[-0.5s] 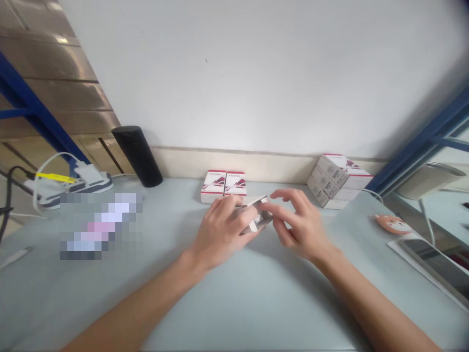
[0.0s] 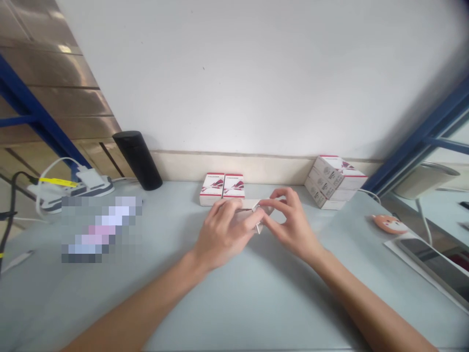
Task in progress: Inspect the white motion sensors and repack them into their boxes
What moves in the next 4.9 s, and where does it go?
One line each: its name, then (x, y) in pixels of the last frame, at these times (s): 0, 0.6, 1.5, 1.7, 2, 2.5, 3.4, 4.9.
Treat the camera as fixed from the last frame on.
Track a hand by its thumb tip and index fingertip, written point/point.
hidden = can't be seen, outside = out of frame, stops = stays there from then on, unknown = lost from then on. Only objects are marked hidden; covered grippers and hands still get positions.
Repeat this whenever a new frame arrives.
white and red sensor box: (251, 215) (276, 205) (267, 216) (268, 214) (287, 211) stops
white motion sensor: hidden hidden (307, 186) (292, 192) (283, 198) (260, 204) (243, 213) (249, 223)
clear plastic bag: hidden hidden (305, 187) (293, 193) (283, 199) (263, 203) (297, 180) (266, 191)
left hand: (247, 220)/(261, 215) (251, 229)/(252, 200) (249, 213)/(246, 202) (251, 217)/(248, 206) (264, 245)/(271, 230) (253, 209)/(247, 204) (236, 206)/(252, 206) (242, 211)/(260, 225)
right hand: (262, 213)/(259, 208) (293, 196)/(295, 192) (327, 174)/(325, 182) (304, 184)/(305, 187) (298, 191)/(303, 191) (286, 190)/(282, 192) (303, 182)/(310, 182) (323, 173)/(316, 184)

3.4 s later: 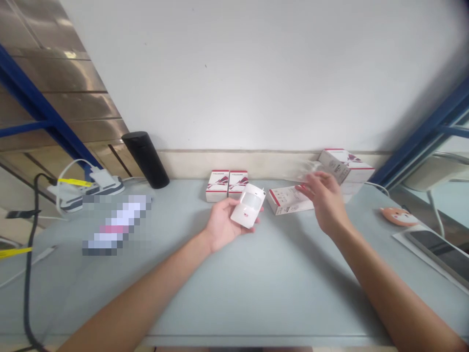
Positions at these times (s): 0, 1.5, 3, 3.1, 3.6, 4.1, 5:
white motion sensor: (248, 206) (255, 216) (244, 219) (244, 218) (245, 211) (242, 205) (240, 200)
clear plastic bag: (302, 173) (271, 184) (271, 184) (271, 184) (271, 184) (271, 184) (281, 185)
left hand: (242, 200)/(257, 200) (248, 204)/(266, 218) (237, 210)/(253, 211) (238, 210)/(252, 210) (238, 201)/(253, 203) (233, 198)/(247, 199) (231, 196)/(245, 194)
right hand: (309, 175)/(316, 174) (329, 164)/(321, 177) (347, 165)/(343, 168) (344, 167)/(341, 167) (284, 198)/(278, 187) (279, 194)/(270, 179) (301, 176)/(293, 170)

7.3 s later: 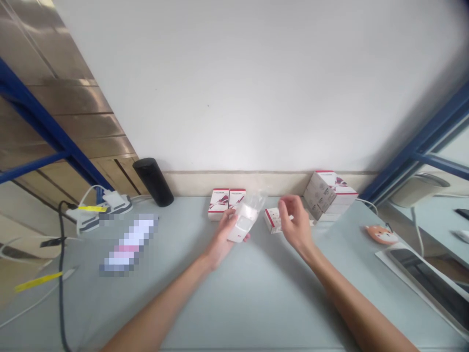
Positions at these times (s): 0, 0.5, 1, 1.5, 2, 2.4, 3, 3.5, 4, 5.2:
white motion sensor: (243, 223) (251, 226) (254, 225) (253, 227) (255, 227) (254, 226) (239, 216) (242, 215) (244, 215) (255, 222)
clear plastic bag: (251, 207) (256, 207) (256, 213) (253, 221) (255, 224) (255, 223) (237, 214) (240, 214) (243, 215) (252, 222)
left hand: (238, 216)/(239, 215) (247, 225)/(248, 220) (247, 233)/(251, 221) (251, 242)/(253, 227) (251, 241)/(251, 225) (253, 242)/(254, 225) (238, 214)/(239, 210) (238, 216)/(239, 210) (239, 218)/(237, 206) (246, 232)/(243, 218)
right hand: (279, 204)/(278, 205) (259, 217)/(259, 222) (261, 228)/(260, 232) (261, 238)/(263, 238) (260, 239)/(262, 244) (256, 243)/(261, 241) (256, 232)/(263, 238) (259, 220)/(261, 227) (266, 212)/(266, 207) (269, 216)/(273, 219)

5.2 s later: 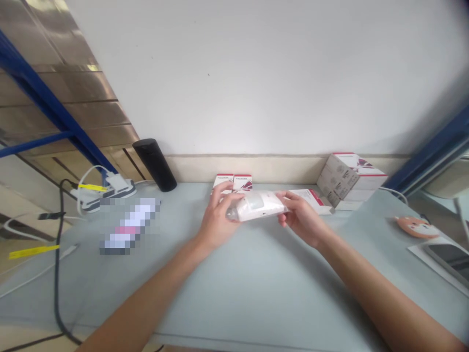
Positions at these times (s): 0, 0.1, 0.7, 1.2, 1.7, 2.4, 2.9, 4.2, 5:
white and red sensor box: (309, 200) (309, 200) (309, 200) (309, 200) (309, 200) (309, 200) (316, 204) (257, 221) (246, 213)
white motion sensor: (259, 205) (260, 208) (253, 215) (244, 203) (255, 217) (299, 174) (348, 166) (286, 183) (269, 186)
clear plastic bag: (256, 205) (257, 209) (250, 216) (243, 203) (253, 215) (300, 173) (348, 165) (288, 179) (273, 183)
left hand: (248, 215)/(245, 200) (253, 221)/(246, 207) (240, 205)/(249, 239) (234, 201)/(215, 234) (242, 210)/(245, 252) (257, 185)/(257, 188) (304, 212)/(304, 185) (258, 233)/(256, 212) (251, 223)/(246, 203)
right hand: (275, 198)/(280, 202) (275, 198)/(280, 202) (271, 199)/(278, 208) (267, 206)/(275, 210) (267, 244)/(252, 210) (287, 194)/(289, 187) (317, 175)/(317, 181) (268, 201)/(265, 202) (271, 195)/(264, 199)

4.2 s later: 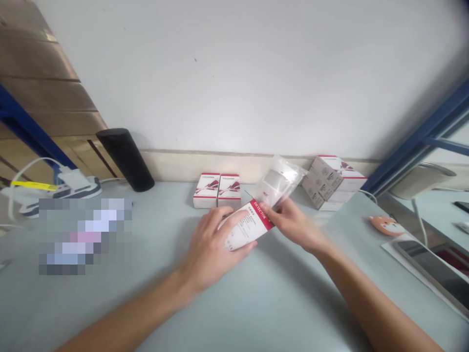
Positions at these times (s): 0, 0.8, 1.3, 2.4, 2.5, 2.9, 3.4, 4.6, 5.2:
white and red sensor box: (246, 225) (234, 216) (235, 218) (233, 221) (233, 222) (233, 232) (234, 232) (218, 208) (200, 176)
white motion sensor: (276, 184) (259, 187) (260, 189) (240, 194) (240, 195) hidden hidden hidden hidden
clear plastic bag: (279, 180) (263, 184) (263, 186) (240, 191) (240, 193) hidden hidden hidden hidden
left hand: (246, 237)/(245, 215) (239, 227)/(234, 205) (238, 228)/(234, 208) (245, 232)/(224, 187) (246, 237)/(227, 192) (248, 242)/(227, 204) (251, 244)/(226, 199) (209, 195)/(220, 186) (193, 184)/(200, 178)
right hand: (258, 202)/(255, 204) (262, 196)/(253, 201) (261, 201)/(269, 176) (254, 209)/(254, 197) (253, 213)/(245, 203) (251, 212)/(265, 174) (252, 213)/(244, 208) (234, 237)/(228, 211) (206, 195)/(194, 183)

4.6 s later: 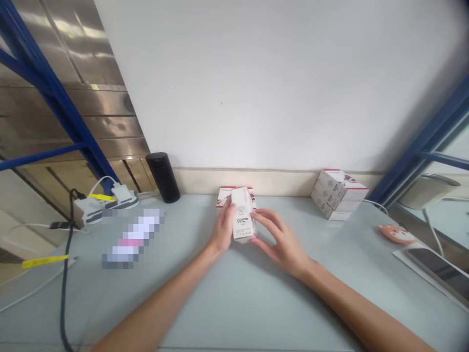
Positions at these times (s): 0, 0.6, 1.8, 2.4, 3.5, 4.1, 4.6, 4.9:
white and red sensor box: (243, 213) (224, 189) (227, 188) stops
white and red sensor box: (342, 183) (342, 183) (342, 181) (281, 192) (273, 221) (276, 229) (261, 235) (265, 226)
left hand: (234, 203)/(241, 196) (217, 195)/(221, 191) (220, 198)/(219, 194) (242, 213)/(238, 200) (261, 240)/(266, 218) (253, 238)/(273, 227) (283, 267)/(297, 272) (269, 244)/(274, 245)
right hand: (256, 238)/(251, 215) (228, 204)/(218, 194) (342, 184)/(352, 178) (302, 187)/(288, 193) (297, 197)/(278, 207) (313, 185)/(293, 215) (279, 201)/(273, 231) (286, 201)/(279, 208)

